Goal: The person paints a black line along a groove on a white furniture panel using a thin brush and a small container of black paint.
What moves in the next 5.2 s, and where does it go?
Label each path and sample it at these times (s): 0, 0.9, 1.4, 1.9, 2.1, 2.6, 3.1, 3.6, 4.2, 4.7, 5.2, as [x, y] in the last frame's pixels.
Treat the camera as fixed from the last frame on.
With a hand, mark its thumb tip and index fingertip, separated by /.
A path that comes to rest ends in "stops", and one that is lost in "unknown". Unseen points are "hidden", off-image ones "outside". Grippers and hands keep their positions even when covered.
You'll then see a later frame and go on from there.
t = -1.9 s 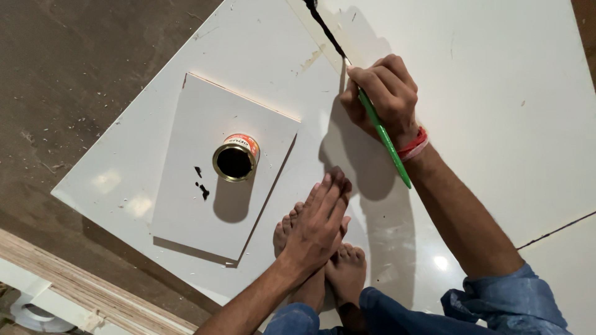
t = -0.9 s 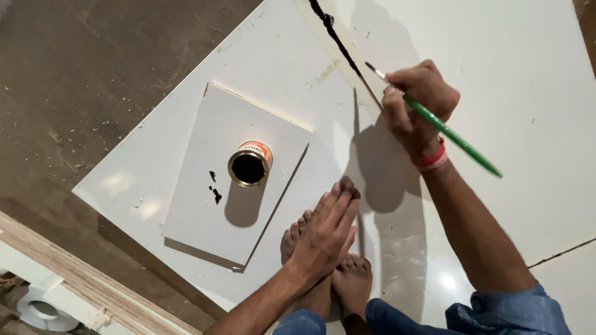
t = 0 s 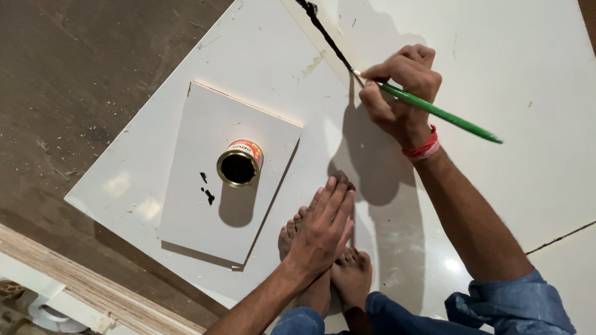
thin green paintbrush: [426, 106] [421, 110] [420, 119] [380, 141] [379, 140] [379, 142] [381, 143] [441, 115] [323, 197] [318, 197] [332, 158]
left hand: [351, 223]/[349, 190] [349, 222]/[350, 189] [350, 223]/[349, 189] [347, 222]/[345, 203] [349, 221]/[346, 203] [351, 221]/[344, 202] [349, 221]/[344, 201] [349, 223]/[348, 191] [342, 224]/[345, 210] [341, 228]/[346, 205] [340, 226]/[342, 212]
right hand: [376, 83]/[370, 75] [376, 88]/[371, 80] [376, 90]/[370, 81] [358, 95]/[358, 92] [348, 100]/[360, 93] [348, 100]/[359, 95] [349, 100]/[362, 100] [394, 88]/[389, 88] [270, 184]/[262, 177] [268, 184]/[263, 175] [280, 168]/[272, 168]

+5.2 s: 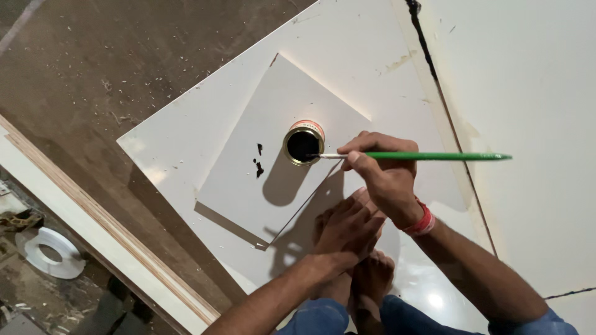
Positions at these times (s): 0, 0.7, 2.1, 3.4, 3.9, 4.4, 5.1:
thin green paintbrush: [408, 155] [524, 137] [515, 142] [477, 156] [470, 154] [472, 163] [494, 154]
left hand: [376, 228]/[382, 215] [382, 224]/[391, 199] stops
right hand: [351, 155]/[342, 153] [473, 103]/[473, 94] [465, 108]/[464, 102] [454, 111]/[454, 108] [442, 107]/[448, 103] [437, 113]/[449, 110] [459, 115]/[459, 104]

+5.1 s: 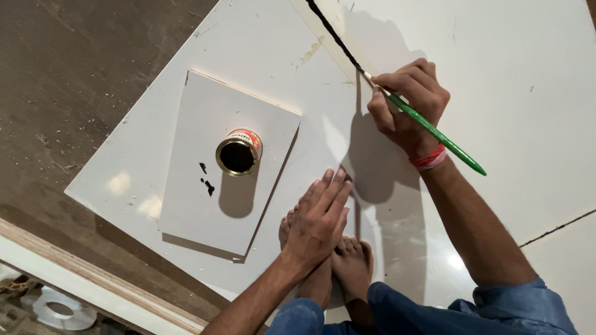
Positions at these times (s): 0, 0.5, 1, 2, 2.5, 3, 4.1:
thin green paintbrush: [422, 121] [431, 122] [429, 131] [414, 133] [406, 138] [398, 142] [457, 103]
right hand: [381, 90]/[378, 80] [387, 94]/[383, 85] [388, 96]/[383, 91] [380, 96]/[378, 88] [379, 96]/[376, 90] [374, 96]/[373, 90] [393, 90]/[387, 83]

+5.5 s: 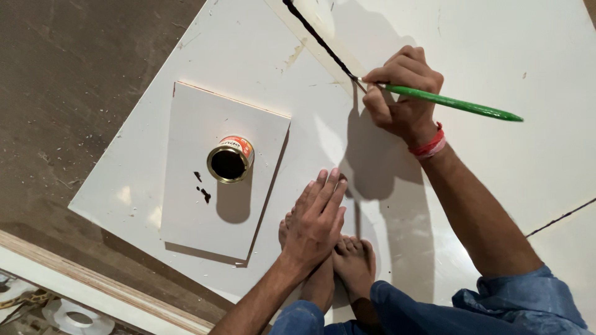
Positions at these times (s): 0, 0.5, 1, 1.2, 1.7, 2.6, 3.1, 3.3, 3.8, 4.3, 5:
thin green paintbrush: [438, 99] [436, 99] [438, 114] [403, 142] [391, 143] [376, 145] [379, 146] [383, 145] [428, 120] [427, 117] [441, 116]
right hand: [380, 86]/[372, 80] [382, 85]/[374, 81] [379, 90]/[371, 84] [373, 101]/[367, 94] [366, 99]/[361, 91] [347, 104]/[355, 91] [346, 105]/[357, 96] [355, 104]/[363, 98] [381, 96]/[373, 90] [377, 93]/[372, 84] [386, 100]/[380, 94]

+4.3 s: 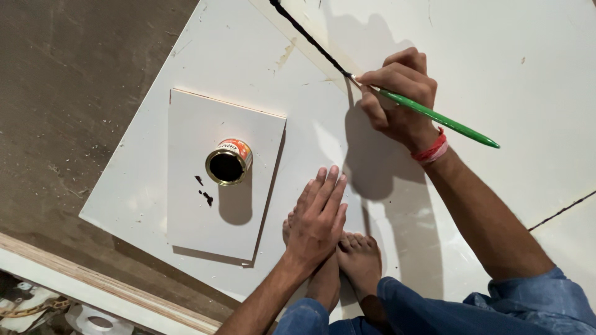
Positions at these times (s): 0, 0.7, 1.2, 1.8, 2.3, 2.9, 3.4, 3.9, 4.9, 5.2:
thin green paintbrush: [422, 110] [435, 108] [314, 210] [292, 220] [289, 222] [325, 155] [446, 132] [423, 122] [411, 127] [410, 130]
left hand: [343, 206]/[341, 179] [342, 208]/[340, 178] [336, 215]/[335, 206] [334, 218]/[333, 219] [330, 222]/[331, 217] [328, 214]/[327, 210] [331, 209]/[334, 181] [333, 206]/[333, 180] stops
right hand: [370, 88]/[365, 80] [380, 96]/[373, 90] [270, 190]/[256, 184] [250, 194]/[240, 184] [255, 189]/[243, 185] [281, 169]/[271, 166] [389, 111]/[379, 105] [378, 95]/[370, 86] [374, 98]/[368, 92] [375, 99]/[370, 90]

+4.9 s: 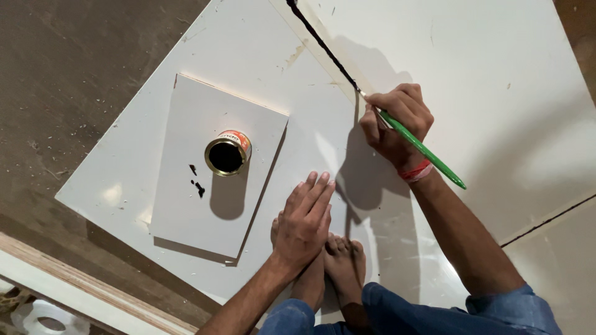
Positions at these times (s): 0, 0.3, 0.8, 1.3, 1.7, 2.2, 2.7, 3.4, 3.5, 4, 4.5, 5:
thin green paintbrush: [410, 137] [408, 139] [408, 146] [406, 148] [450, 127] [428, 111] [444, 106] [454, 96] [452, 94] [406, 160] [398, 162] [397, 163]
right hand: [377, 106]/[372, 100] [378, 108]/[374, 98] [374, 111]/[371, 106] [376, 110]/[374, 107] [400, 107]/[394, 99] [378, 95]/[372, 84] [386, 97]/[379, 91] [390, 100]/[385, 98] [388, 101]/[382, 99] [388, 125]/[380, 123] [375, 123]/[374, 116] [377, 126]/[376, 119]

